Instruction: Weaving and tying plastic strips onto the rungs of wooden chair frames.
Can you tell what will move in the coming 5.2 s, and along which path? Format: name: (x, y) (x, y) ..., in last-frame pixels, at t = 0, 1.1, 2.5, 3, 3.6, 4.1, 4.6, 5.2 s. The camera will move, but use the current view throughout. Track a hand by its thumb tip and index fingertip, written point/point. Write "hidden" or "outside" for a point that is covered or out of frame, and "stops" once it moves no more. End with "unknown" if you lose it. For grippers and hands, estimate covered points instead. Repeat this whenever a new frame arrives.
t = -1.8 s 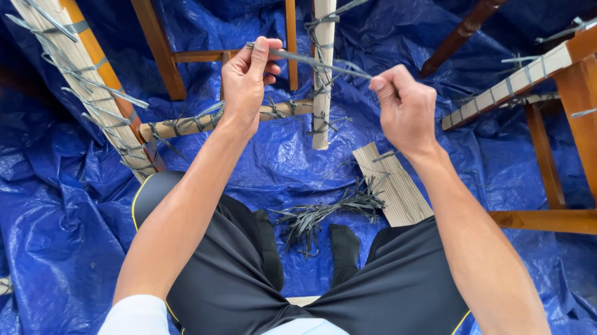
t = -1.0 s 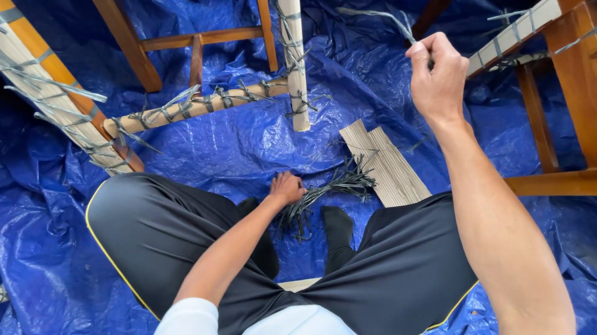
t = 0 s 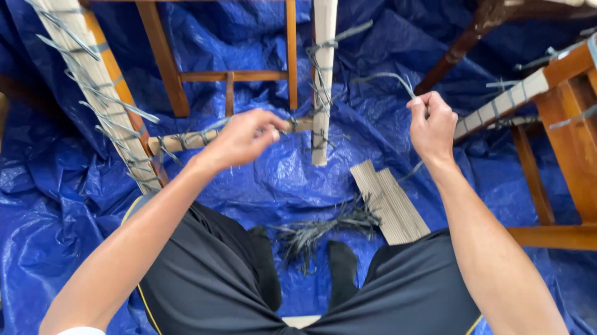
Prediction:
grey plastic strip: (411, 94) (343, 57) (317, 32) (312, 24) (315, 36) (327, 39) (315, 28) (320, 37)
left hand: (278, 136)/(282, 128) (299, 45)/(310, 47) (309, 30)/(307, 28) (309, 20)/(314, 16) (295, 38)/(294, 36) (331, 57)/(327, 47) outside (319, 21)/(321, 45)
right hand: (417, 96)/(414, 104) (349, 58)/(349, 59) (439, 29)/(434, 45) (319, 29)/(317, 20) (333, 22)/(328, 17) (326, 22)/(329, 24) (317, 37)/(314, 37) (320, 38)/(322, 29)

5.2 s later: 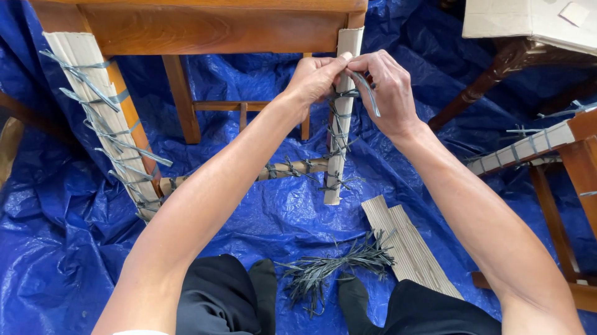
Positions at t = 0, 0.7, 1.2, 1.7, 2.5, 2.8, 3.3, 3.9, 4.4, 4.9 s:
grey plastic strip: (350, 72) (351, 67) (352, 64) (345, 63) (352, 52) (355, 54) (348, 68) (353, 65) stops
left hand: (349, 55)/(348, 77) (334, 55)/(328, 64) (331, 59)/(324, 62) (334, 54)/(325, 62) (351, 46)/(349, 39) (342, 60)/(350, 45) (349, 64)/(345, 45) (349, 59)/(355, 50) (339, 57)/(333, 53) (338, 55)/(331, 53)
right hand: (352, 75)/(355, 67) (369, 69)/(373, 70) (379, 58)/(386, 64) (354, 50)/(358, 61) (346, 62)/(345, 58) (351, 61)/(353, 54) (355, 65)/(353, 60) (360, 61)/(363, 58) (359, 62)/(365, 60) (368, 66)/(373, 66)

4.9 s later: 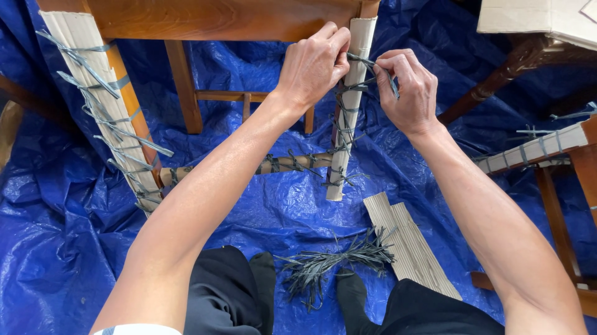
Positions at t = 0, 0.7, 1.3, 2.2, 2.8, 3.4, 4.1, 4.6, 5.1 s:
grey plastic strip: (360, 60) (360, 63) (363, 64) (363, 74) (363, 74) (363, 74) hidden hidden hidden
bundle of grey plastic strips: (340, 256) (340, 256) (340, 256) (340, 256) (340, 256) (340, 256) (340, 256) (341, 243) (347, 234)
left hand: (346, 53)/(339, 50) (338, 53)/(336, 47) (335, 53)/(332, 49) (303, 196)/(301, 182) (318, 311)/(324, 280) (309, 305)/(316, 275) (298, 235)/(296, 230) (349, 267)/(354, 259) (340, 249)/(340, 241)
right hand: (377, 65)/(382, 65) (385, 70)/(389, 70) (408, 80)/(410, 79) (425, 129)/(429, 129) (431, 131)/(433, 130) (429, 129)/(431, 128) (395, 159)/(402, 153) (404, 213)/(409, 205) (421, 214)/(424, 208)

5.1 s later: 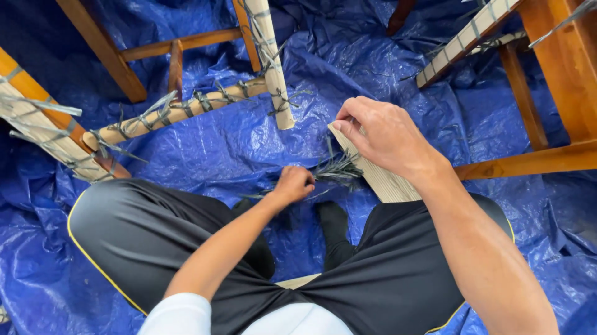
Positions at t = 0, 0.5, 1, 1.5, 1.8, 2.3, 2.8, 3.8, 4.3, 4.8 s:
bundle of grey plastic strips: (312, 174) (301, 172) (301, 160) (267, 133) (259, 133) (256, 131) (261, 131) (277, 144) (297, 166) (307, 181)
grey plastic strip: hidden hidden hidden hidden hidden hidden (272, 112) (311, 79) (343, 84) (374, 91)
left hand: (309, 190)/(308, 182) (300, 176)/(299, 163) (302, 170)/(300, 164) (275, 141)/(276, 141) (270, 139)/(266, 148) (267, 135)/(260, 145) (271, 140)/(261, 149) (284, 151)/(271, 154) (300, 172)/(287, 169) (311, 189)/(300, 184)
right hand: (338, 124)/(343, 117) (333, 110)/(339, 109) (332, 111)/(337, 110) (359, 59)/(360, 71) (323, 82)/(336, 92) (277, 116)/(281, 103) (269, 122)/(271, 101) (321, 67)/(328, 78) (372, 42)/(377, 63) (428, 30)/(417, 50)

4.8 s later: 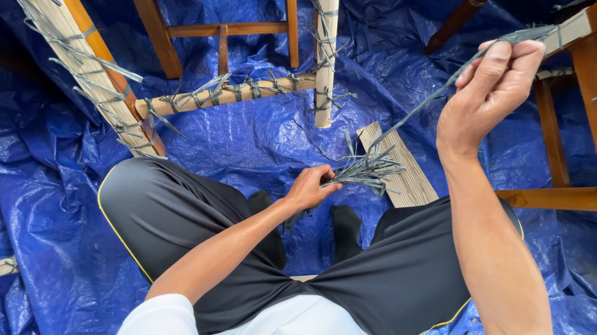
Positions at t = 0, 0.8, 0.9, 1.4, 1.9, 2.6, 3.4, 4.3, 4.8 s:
bundle of grey plastic strips: (338, 178) (337, 176) (344, 172) (382, 177) (373, 180) stops
grey plastic strip: (434, 96) (474, 111) (469, 115) (433, 59) (323, 112) (291, 141) (329, 119) (336, 116) (329, 116)
left hand: (340, 186)/(329, 181) (339, 182)/(329, 180) (349, 178)/(338, 176) (388, 190)/(380, 175) (314, 112)/(333, 111) (267, 139)/(280, 140) (268, 133)/(276, 136) (309, 114)/(309, 111) (315, 113)/(312, 113)
right hand: (501, 45)/(484, 62) (544, 61)/(516, 77) (538, 63)/(511, 76) (465, 60)/(454, 78) (326, 106)/(339, 102) (304, 146)/(311, 139) (376, 120)/(384, 120) (364, 114)/(363, 114) (348, 118)/(343, 116)

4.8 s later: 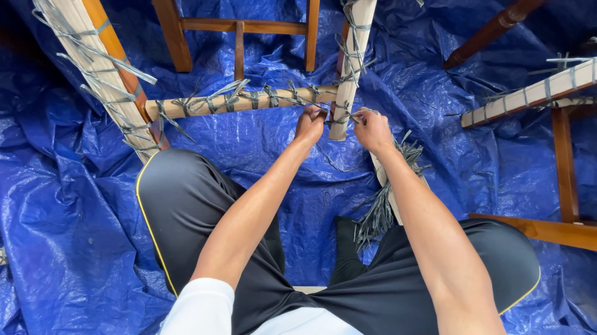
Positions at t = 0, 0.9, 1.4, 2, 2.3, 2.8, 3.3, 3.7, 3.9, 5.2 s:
grey plastic strip: (340, 115) (337, 118) (337, 113) (328, 129) (327, 127) (328, 129) (332, 127) (328, 124) (330, 124) (333, 124)
left hand: (325, 111)/(322, 110) (316, 111)/(323, 111) (307, 109)/(310, 108) (316, 133)/(316, 124) (317, 139)/(318, 131) (323, 148)/(327, 142) (329, 138)/(331, 132) (320, 127)/(328, 121) (325, 129)/(325, 125) (315, 114)/(314, 115)
right hand: (360, 120)/(354, 117) (354, 126)/(353, 126) (360, 133)/(361, 133) (348, 136)/(340, 131) (341, 134)/(340, 130) (333, 128)/(332, 122) (329, 136)/(323, 125) (333, 130)/(328, 126) (336, 134)/(330, 126) (350, 132)/(355, 135)

